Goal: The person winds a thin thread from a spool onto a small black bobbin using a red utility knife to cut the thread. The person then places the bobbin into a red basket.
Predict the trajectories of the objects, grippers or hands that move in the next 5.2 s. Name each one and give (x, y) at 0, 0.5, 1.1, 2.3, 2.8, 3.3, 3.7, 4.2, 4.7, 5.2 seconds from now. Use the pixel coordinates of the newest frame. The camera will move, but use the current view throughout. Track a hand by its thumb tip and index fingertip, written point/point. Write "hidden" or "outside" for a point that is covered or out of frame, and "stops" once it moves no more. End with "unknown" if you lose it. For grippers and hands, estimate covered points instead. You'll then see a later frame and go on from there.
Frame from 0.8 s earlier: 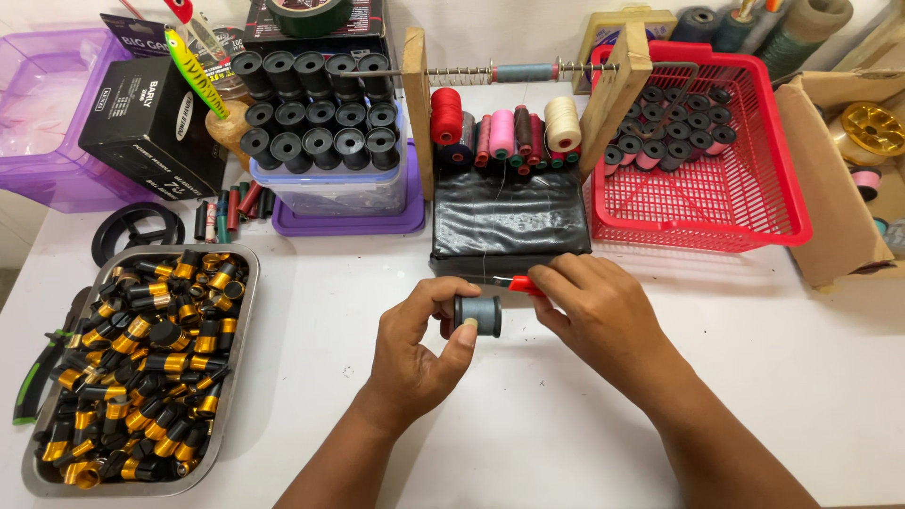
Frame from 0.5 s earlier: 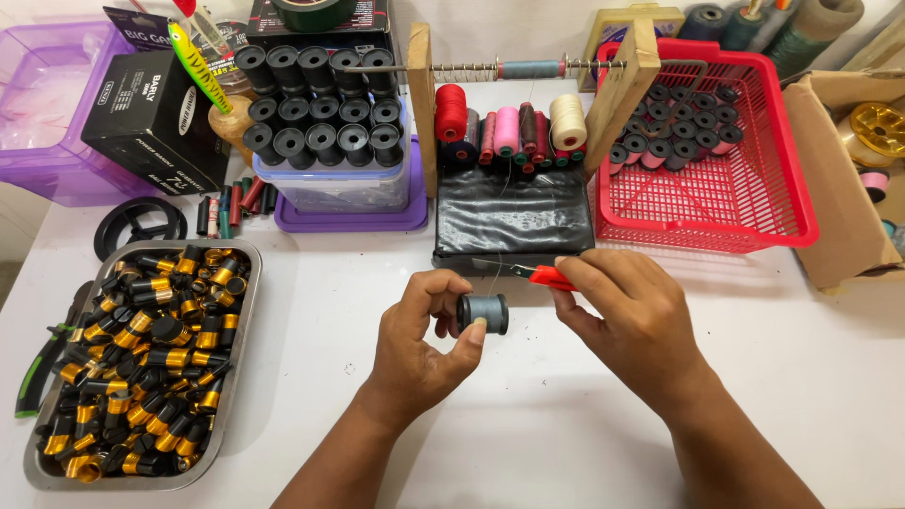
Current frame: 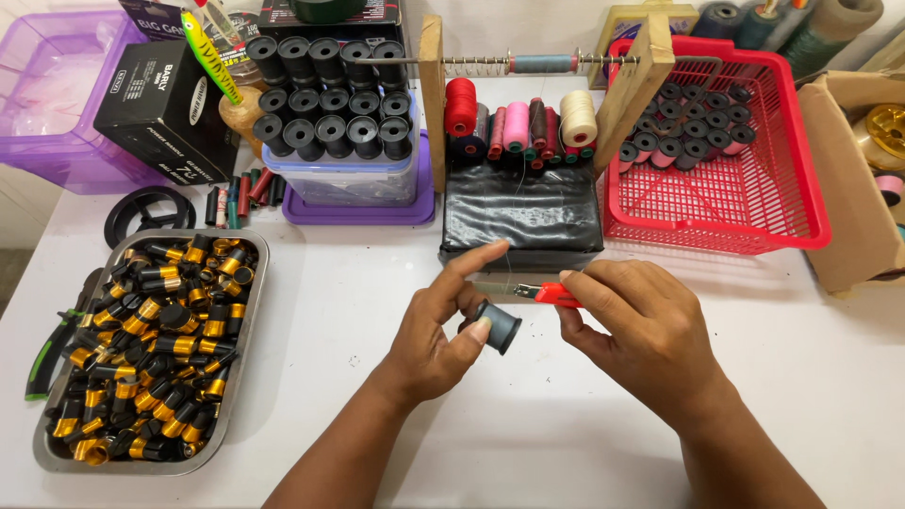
small black bobbin with gray-blue thread: (493, 327) (491, 317) (493, 320) (220, 263) (509, 309) (693, 211) (738, 162) (717, 160) (725, 152) (725, 152)
red utility knife: (552, 294) (552, 292) (604, 253) (489, 304) (506, 305) (523, 306) stops
left hand: (486, 331)/(502, 248) (487, 318)/(509, 290) (494, 321)/(497, 311) (170, 277)/(196, 245) (497, 312)/(504, 290) (522, 333)/(519, 268) (533, 324)/(529, 275) (534, 326)/(529, 283) stops
right hand: (566, 293)/(557, 277) (566, 290)/(558, 278) (612, 262)/(616, 243) (499, 307)/(510, 302) (512, 327)/(509, 291) (698, 243)/(711, 196) (740, 172)/(737, 151) (711, 168)/(730, 155) (642, 186)/(627, 174) (640, 188)/(624, 165)

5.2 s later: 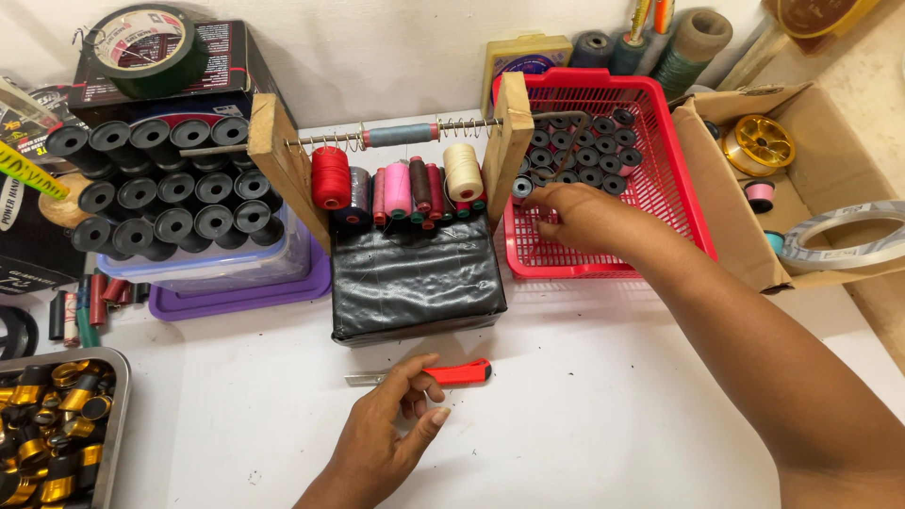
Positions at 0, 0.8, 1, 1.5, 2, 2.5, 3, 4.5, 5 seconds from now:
left hand: (444, 410)/(436, 361) (446, 410)/(442, 370) (445, 409)/(441, 370) (446, 405)/(443, 367) (446, 406)/(443, 370) (446, 409)/(445, 375) (448, 412)/(452, 388) (450, 431)/(454, 413) (400, 406)/(402, 389)
right hand: (541, 227)/(524, 203) (550, 193)/(536, 187) (556, 185)/(540, 180) (558, 183)/(548, 179) (605, 167)/(616, 177) (659, 120)/(658, 134) (689, 111)/(682, 120) (601, 187)/(573, 191) (813, 157)/(779, 149)

